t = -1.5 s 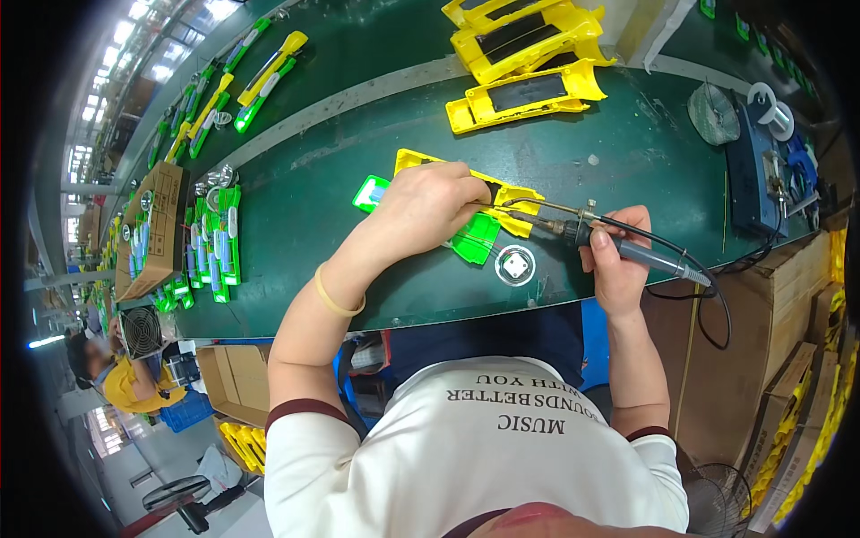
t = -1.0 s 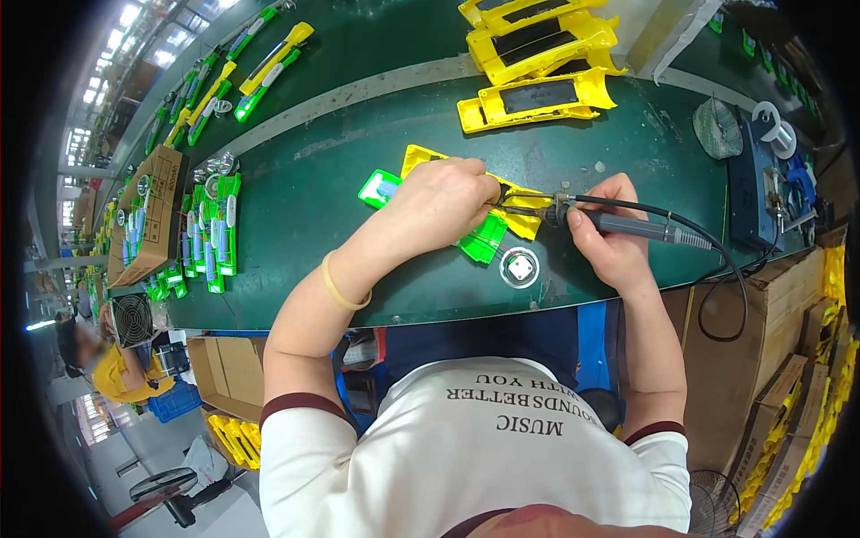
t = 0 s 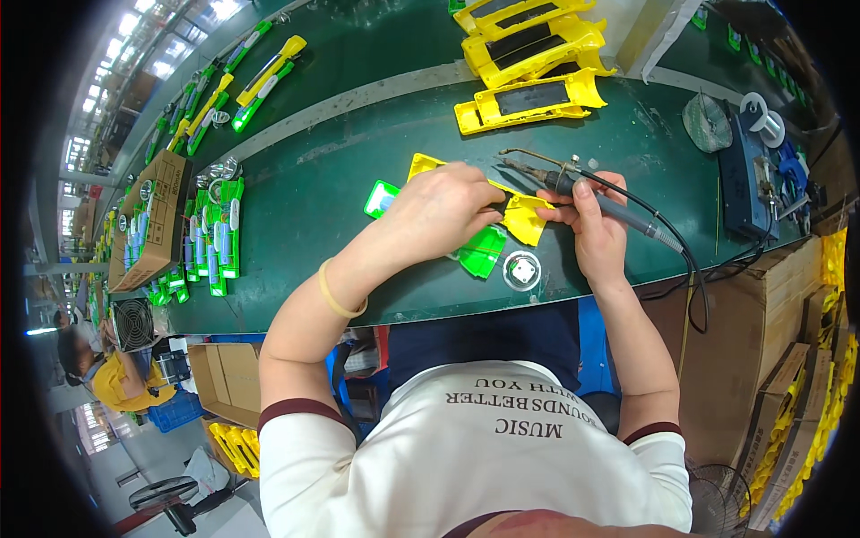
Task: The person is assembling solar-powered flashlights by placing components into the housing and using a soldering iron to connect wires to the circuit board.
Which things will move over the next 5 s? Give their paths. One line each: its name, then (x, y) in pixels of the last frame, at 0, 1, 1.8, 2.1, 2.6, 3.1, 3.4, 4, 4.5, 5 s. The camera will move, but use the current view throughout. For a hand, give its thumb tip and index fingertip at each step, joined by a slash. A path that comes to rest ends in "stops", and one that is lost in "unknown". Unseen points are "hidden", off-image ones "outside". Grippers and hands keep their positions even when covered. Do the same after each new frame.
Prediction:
grey soldering iron: (595, 202) (596, 238) (613, 209) (604, 220) (606, 215) (597, 211) (595, 212) (578, 229) (542, 231) (637, 216)
yellow solar panel housing: (492, 195) (487, 199) (485, 189) (482, 194) (490, 198) (498, 201) (489, 201) (462, 193) (457, 198) (476, 202)
left hand: (486, 217)/(487, 209) (478, 225)/(488, 218) (477, 216)/(481, 214) (485, 226)/(483, 222) (487, 228)/(490, 223) (490, 227)/(491, 213) (468, 224)/(454, 206) (427, 193)/(428, 188) (430, 196)/(430, 193) (431, 192)/(422, 192)
right hand: (584, 185)/(585, 182) (580, 238)/(600, 226) (596, 199)/(606, 188) (583, 202)/(586, 194) (585, 198)/(590, 191) (586, 195)/(588, 195) (586, 198)/(589, 196) (556, 222)/(577, 214) (510, 225)/(532, 218) (645, 203)/(641, 192)

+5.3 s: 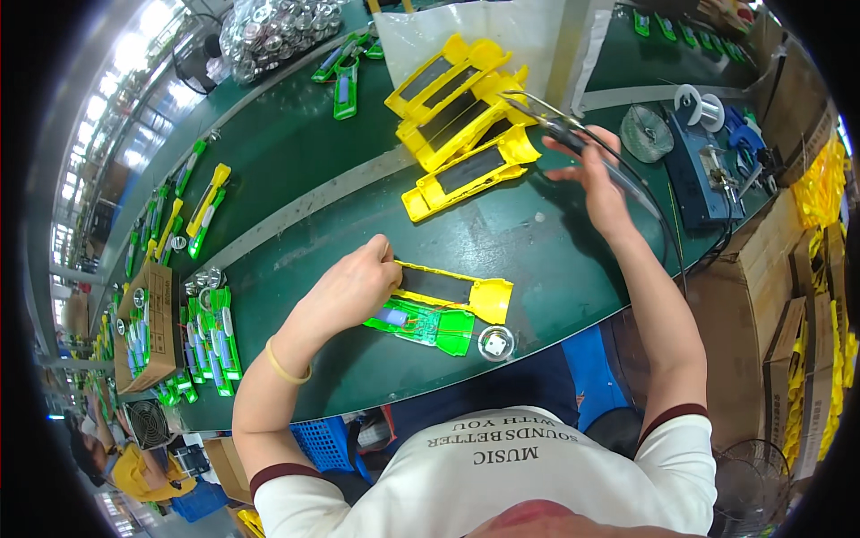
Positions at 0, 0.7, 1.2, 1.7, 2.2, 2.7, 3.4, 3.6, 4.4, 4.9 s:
grey soldering iron: (594, 153) (595, 128) (527, 70) (643, 214) (609, 255) (592, 258) (597, 256) (605, 252) (605, 275) (592, 278)
yellow solar panel housing: (437, 286) (435, 287) (435, 280) (431, 286) (430, 324) (250, 160) (234, 180) stops
green flashlight body with battery and reflector: (414, 321) (414, 321) (414, 321) (414, 321) (416, 345) (255, 173) (232, 205) stops
yellow solar panel housing: (454, 121) (454, 121) (453, 116) (518, 225) (513, 233) (499, 246) (498, 241) (499, 243) (502, 248) (493, 252)
green flashlight body with battery and reflector: (345, 91) (345, 91) (345, 91) (345, 91) (345, 91) (345, 91) (345, 91) (345, 91) (345, 91) (299, 102)
left hand: (390, 287)/(387, 285) (388, 282)/(387, 281) (393, 279)/(390, 279) (395, 280)/(394, 277) (398, 341)/(399, 311) (258, 187)/(237, 173) outside outside (348, 437)/(352, 424) (318, 114)/(277, 117)
right hand: (589, 145)/(579, 129) (589, 117)/(582, 99) (511, 65)/(509, 55) (655, 210)/(639, 190) (628, 258)/(614, 229) (609, 271)/(600, 243) (602, 257)/(599, 232) (608, 248)/(604, 228) (587, 258)/(583, 238) (594, 287)/(590, 258)

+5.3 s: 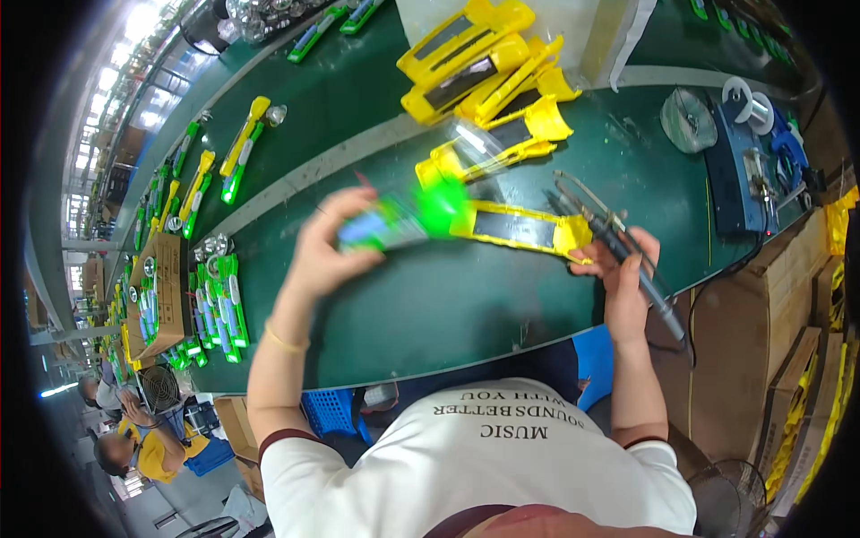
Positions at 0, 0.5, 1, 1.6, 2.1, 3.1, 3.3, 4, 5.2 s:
grey soldering iron: (629, 262) (658, 286) (648, 301) (625, 297) (597, 306) (592, 310) (594, 304) (601, 306) (624, 305)
yellow solar panel housing: (516, 229) (461, 247) stops
green flashlight body with battery and reflector: (400, 221) (465, 292) (465, 292) (465, 292) (473, 289) stops
left hand: (379, 250)/(376, 205) (350, 301)/(274, 230) (422, 283)/(419, 256) (454, 264)/(449, 252) (462, 293)/(463, 286) (461, 295)/(460, 289) (463, 294)/(460, 289) (447, 305)/(453, 295) (452, 308)/(471, 295)
right hand: (633, 258)/(620, 231) (679, 295)/(663, 262) (662, 301)/(651, 285) (628, 295)/(624, 281) (585, 301)/(602, 288) (572, 308)/(593, 294) (578, 303)/(596, 290) (587, 303)/(602, 288) (624, 302)/(628, 286)

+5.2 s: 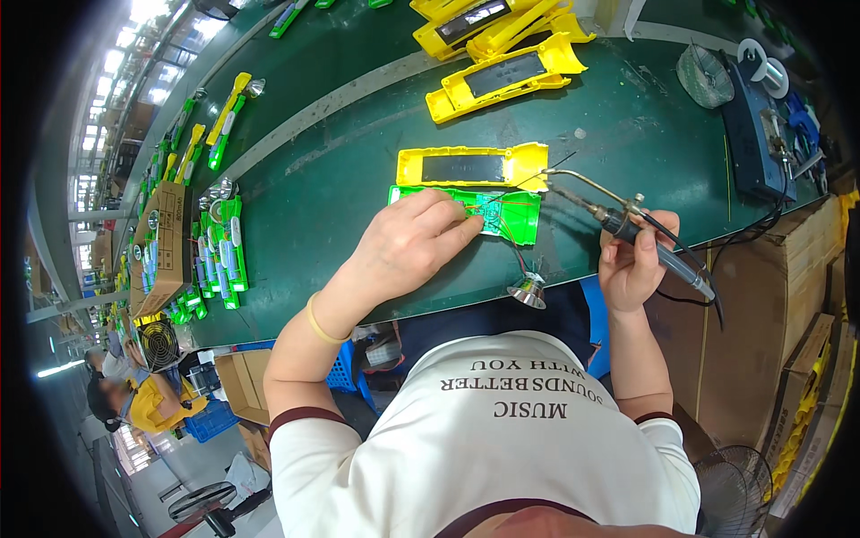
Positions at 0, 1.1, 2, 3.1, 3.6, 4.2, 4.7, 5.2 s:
grey soldering iron: (641, 241) (608, 255) (648, 236) (648, 229) (619, 247) (608, 240) (634, 237) (606, 202)
yellow solar panel housing: (465, 168) (465, 168) (465, 168) (470, 165) (489, 196) (492, 196) (495, 195) (489, 198)
green flashlight body with battery and reflector: (476, 211) (474, 216) (475, 213) (473, 213) (468, 244) (449, 238) stops
left hand: (454, 236)/(474, 222) (462, 232)/(463, 225) (461, 227)/(462, 220) (488, 196)/(492, 187) (485, 218)/(488, 212) (485, 216)/(485, 210) (488, 213)/(488, 207) (466, 203)/(459, 191)
right hand: (641, 236)/(644, 222) (588, 249)/(607, 237) (657, 236)/(654, 214) (652, 224)/(651, 209) (602, 245)/(623, 233) (587, 238)/(607, 225) (629, 225)/(633, 212) (593, 193)/(601, 182)

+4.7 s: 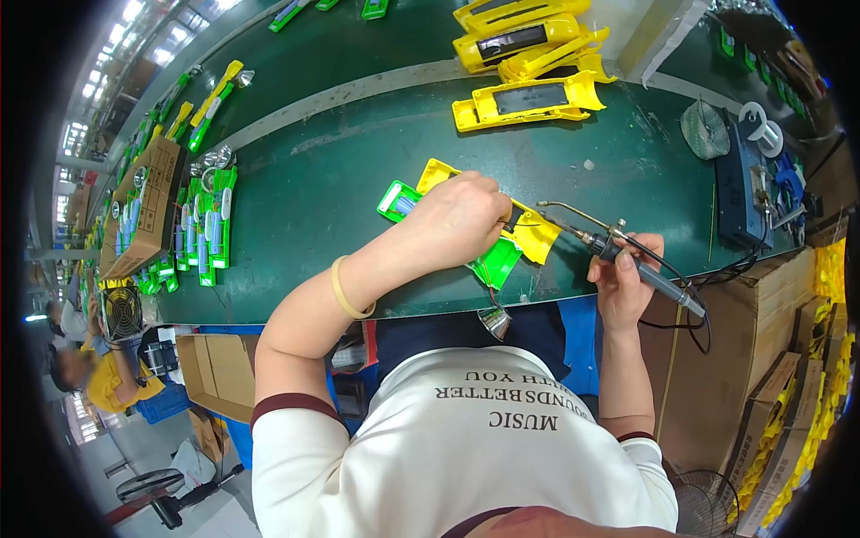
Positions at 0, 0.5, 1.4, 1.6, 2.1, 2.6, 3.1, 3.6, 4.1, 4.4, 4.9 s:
grey soldering iron: (629, 264) (608, 230) (551, 239) (544, 235) (662, 212) (629, 81) (687, 266) (645, 230) (636, 248) (634, 250) (625, 229)
yellow solar panel housing: (503, 208) (499, 210) (468, 196) (461, 194) (483, 202) (481, 204) (486, 202) (456, 240) (303, 46) (285, 56) (285, 56)
green flashlight body with battery and reflector: (478, 254) (478, 254) (478, 254) (478, 254) (478, 254) (478, 254) (478, 254) (447, 266) (288, 69) (275, 79) (275, 79)
yellow solar panel housing: (531, 98) (531, 98) (531, 98) (531, 98) (531, 98) (520, 105) (582, 202) (554, 187) (543, 205) (538, 209) (524, 181)
green flashlight body with battery and reflector: (375, 7) (375, 7) (375, 7) (375, 7) (375, 7) (375, 7) (375, 7) (375, 7) (375, 7) outside (451, 196)
left hand: (495, 225)/(496, 219) (479, 211)/(475, 199) (434, 195)/(438, 191) (435, 194)/(438, 191) (438, 192)/(437, 191) (430, 195)/(433, 192) (443, 182)/(449, 168) (405, 251)/(416, 222) (294, 69)/(286, 57) (354, 14)/(332, 2) (395, 224)/(406, 179)
right hand: (627, 253)/(629, 242) (599, 219)/(605, 211) (528, 228)/(551, 223) (520, 231)/(543, 221) (670, 210)/(662, 192) (639, 78)/(628, 65) (704, 282)/(697, 249) (666, 244)/(657, 213) (649, 265)/(647, 239) (643, 265)/(641, 242) (628, 231)/(619, 207)

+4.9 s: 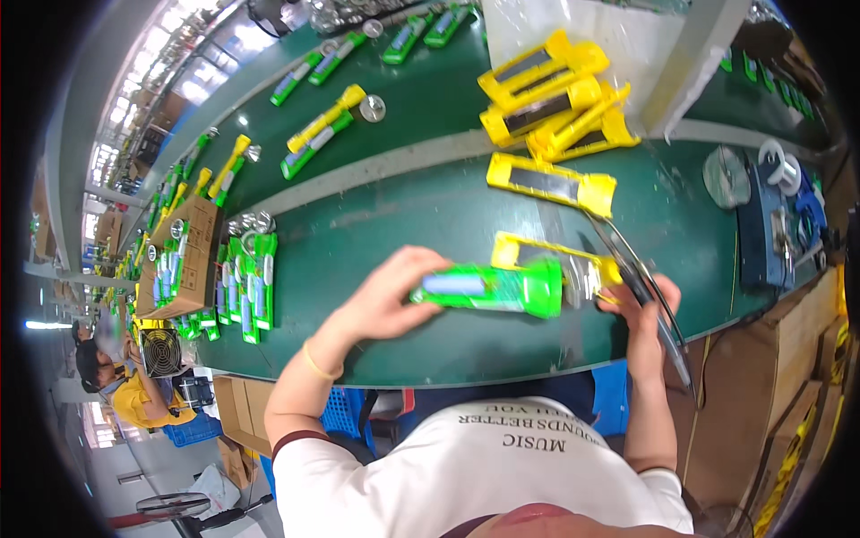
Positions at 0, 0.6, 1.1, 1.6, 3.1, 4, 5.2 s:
grey soldering iron: (648, 301) (667, 337) (617, 351) (611, 350) (626, 339) (620, 348) (614, 350)
yellow solar panel housing: (554, 258) (505, 265) stops
green flashlight body with battery and reflector: (486, 288) (505, 312) stops
left hand: (434, 304)/(443, 261) (490, 311)/(501, 289) (502, 318)/(502, 312) (501, 318)/(505, 313) (502, 314)/(500, 308) (490, 322)/(501, 316) (486, 326)/(506, 323)
right hand: (649, 306)/(643, 277) (679, 342)/(669, 318) (606, 345)/(623, 337) (595, 344)/(616, 334) (622, 335)/(630, 325) (615, 342)/(627, 334) (600, 346)/(615, 333)

